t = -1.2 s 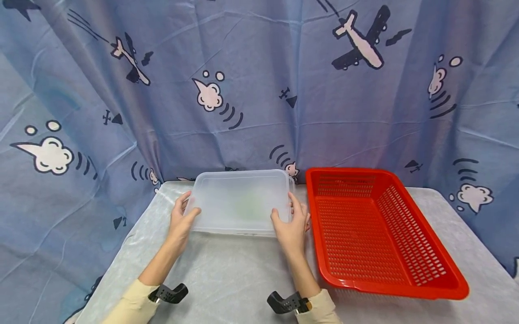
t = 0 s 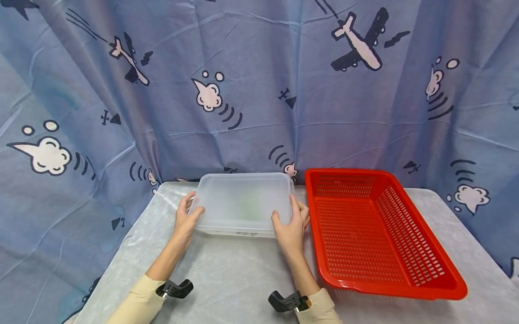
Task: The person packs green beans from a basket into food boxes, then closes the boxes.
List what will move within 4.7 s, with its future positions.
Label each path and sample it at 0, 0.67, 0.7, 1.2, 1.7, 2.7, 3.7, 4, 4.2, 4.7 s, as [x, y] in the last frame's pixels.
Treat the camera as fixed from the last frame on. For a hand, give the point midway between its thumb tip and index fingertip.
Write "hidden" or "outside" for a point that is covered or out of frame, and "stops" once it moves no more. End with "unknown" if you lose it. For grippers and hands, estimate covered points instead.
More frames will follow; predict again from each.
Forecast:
translucent plastic lid: [242, 202] [244, 203] [245, 203] [233, 204] stops
translucent food box with green beans: [245, 214] [244, 215] [245, 216] [234, 216] stops
left hand: [208, 201] [212, 202] [212, 202] [200, 204] [196, 204] [200, 201] stops
right hand: [291, 203] [294, 205] [294, 205] [285, 207] [280, 206] stops

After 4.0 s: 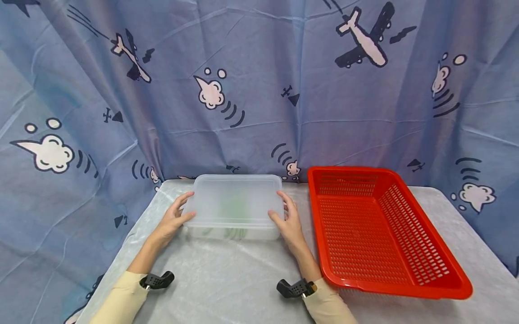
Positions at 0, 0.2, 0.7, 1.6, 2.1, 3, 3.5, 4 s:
left hand: [204, 202] [204, 202] [203, 202] [209, 187] [211, 184] stops
right hand: [283, 201] [282, 202] [284, 202] [279, 183] [280, 184] [283, 180] stops

